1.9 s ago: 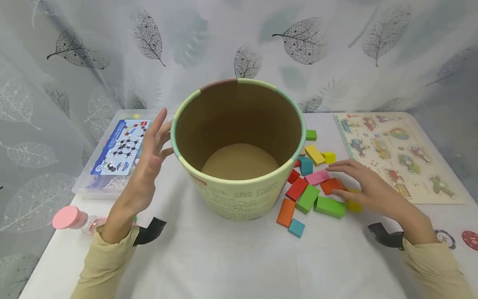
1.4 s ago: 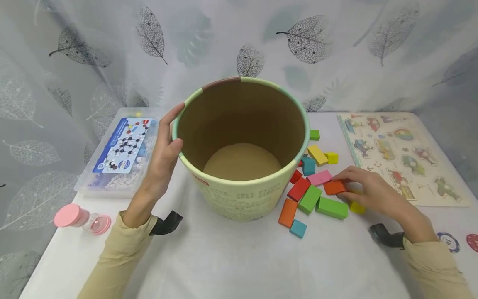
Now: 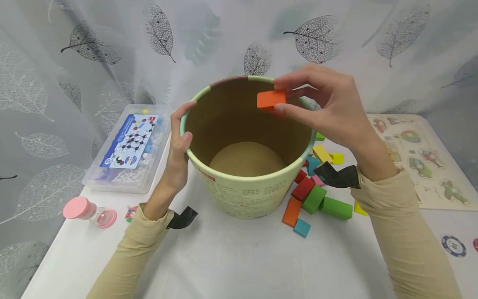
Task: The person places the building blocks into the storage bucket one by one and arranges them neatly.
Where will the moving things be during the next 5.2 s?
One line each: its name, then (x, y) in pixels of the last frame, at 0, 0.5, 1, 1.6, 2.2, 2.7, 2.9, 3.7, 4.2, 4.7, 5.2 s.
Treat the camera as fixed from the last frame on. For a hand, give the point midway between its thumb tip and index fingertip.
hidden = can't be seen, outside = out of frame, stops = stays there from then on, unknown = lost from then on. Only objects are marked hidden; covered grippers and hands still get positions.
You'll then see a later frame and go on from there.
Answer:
orange wedge block: (271, 100) (271, 164) stops
yellow wedge block: (360, 210) (360, 210) (360, 210) (360, 210) (354, 197) (364, 172) (373, 139) (287, 134) (239, 156) stops
small yellow cube: (338, 159) (338, 159) (338, 159) (338, 159) (338, 159) (338, 159) (338, 159) (338, 159) (338, 159) (337, 157) (341, 169)
right hand: (281, 99) (318, 94) (342, 138) (366, 197) (354, 201) (372, 176) (381, 145) (291, 109) (336, 102) (337, 156) (341, 169)

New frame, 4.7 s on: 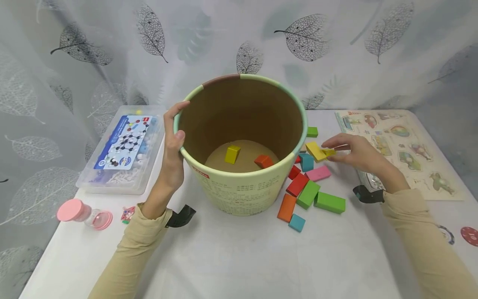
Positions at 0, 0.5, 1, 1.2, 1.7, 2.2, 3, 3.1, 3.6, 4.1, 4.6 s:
small yellow cube: (329, 153) (333, 165) (334, 161) (336, 160) (350, 119) (284, 99) hidden hidden hidden hidden hidden
right hand: (329, 152) (333, 165) (334, 163) (338, 163) (355, 124) (292, 106) (317, 110) (322, 117) (327, 145) (317, 151) (327, 153)

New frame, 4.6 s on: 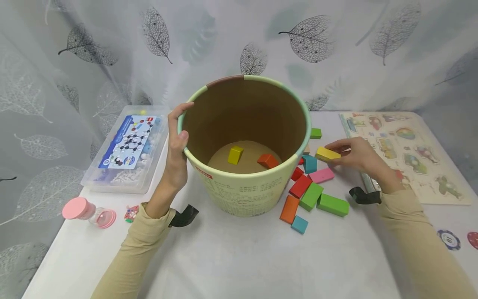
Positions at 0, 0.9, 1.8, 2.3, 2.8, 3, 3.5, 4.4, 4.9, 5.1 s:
long yellow block: (327, 155) (291, 97) (251, 171) (251, 171) (251, 171) (251, 171) (251, 171) (251, 171) hidden hidden
long green block: (333, 205) (333, 205) (333, 205) (334, 204) (335, 203) (341, 195) (334, 114) (275, 96) (250, 167) (250, 167)
right hand: (330, 154) (300, 103) (331, 136) (338, 205) (334, 206) (342, 197) (338, 120) (278, 98) (297, 101) (318, 116)

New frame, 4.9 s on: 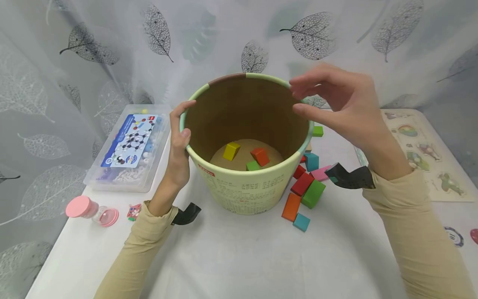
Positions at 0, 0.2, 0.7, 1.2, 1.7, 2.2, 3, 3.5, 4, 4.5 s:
pink block: (321, 174) (321, 174) (324, 173) (330, 173) (346, 103) (288, 97) (267, 151) stops
long green block: (314, 194) (314, 194) (314, 194) (314, 194) (314, 194) (314, 194) (314, 194) (314, 194) (319, 198) (341, 174)
right hand: (299, 100) (320, 114) (326, 174) (330, 174) (348, 109) (294, 98) (328, 171) (320, 194) (319, 201) (340, 176)

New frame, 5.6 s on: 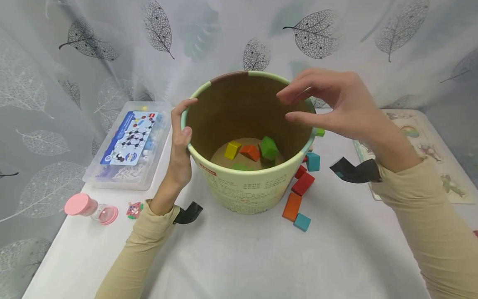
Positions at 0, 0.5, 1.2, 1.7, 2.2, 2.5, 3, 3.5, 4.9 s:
long green block: (269, 149) (258, 162) stops
teal block: (314, 161) (314, 161) (313, 159) (325, 160) (345, 108) (302, 93) (272, 105) hidden hidden
small green block: (320, 132) (320, 132) (320, 132) (320, 132) (320, 132) (320, 132) (320, 132) (320, 132) (329, 113)
right hand: (291, 110) (328, 127) (311, 160) (327, 160) (347, 113) (312, 99) (281, 111) (320, 89) (332, 114)

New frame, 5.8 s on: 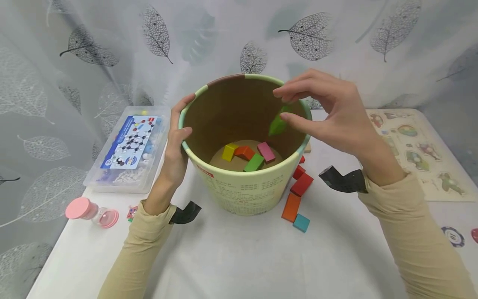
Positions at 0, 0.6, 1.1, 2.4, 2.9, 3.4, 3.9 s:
small green block: (279, 125) (264, 165) stops
plain wooden block: (308, 148) (308, 148) (309, 147) (299, 99) hidden hidden hidden
right hand: (286, 109) (316, 105) (306, 145) (303, 105) (306, 103) (310, 129) (297, 155)

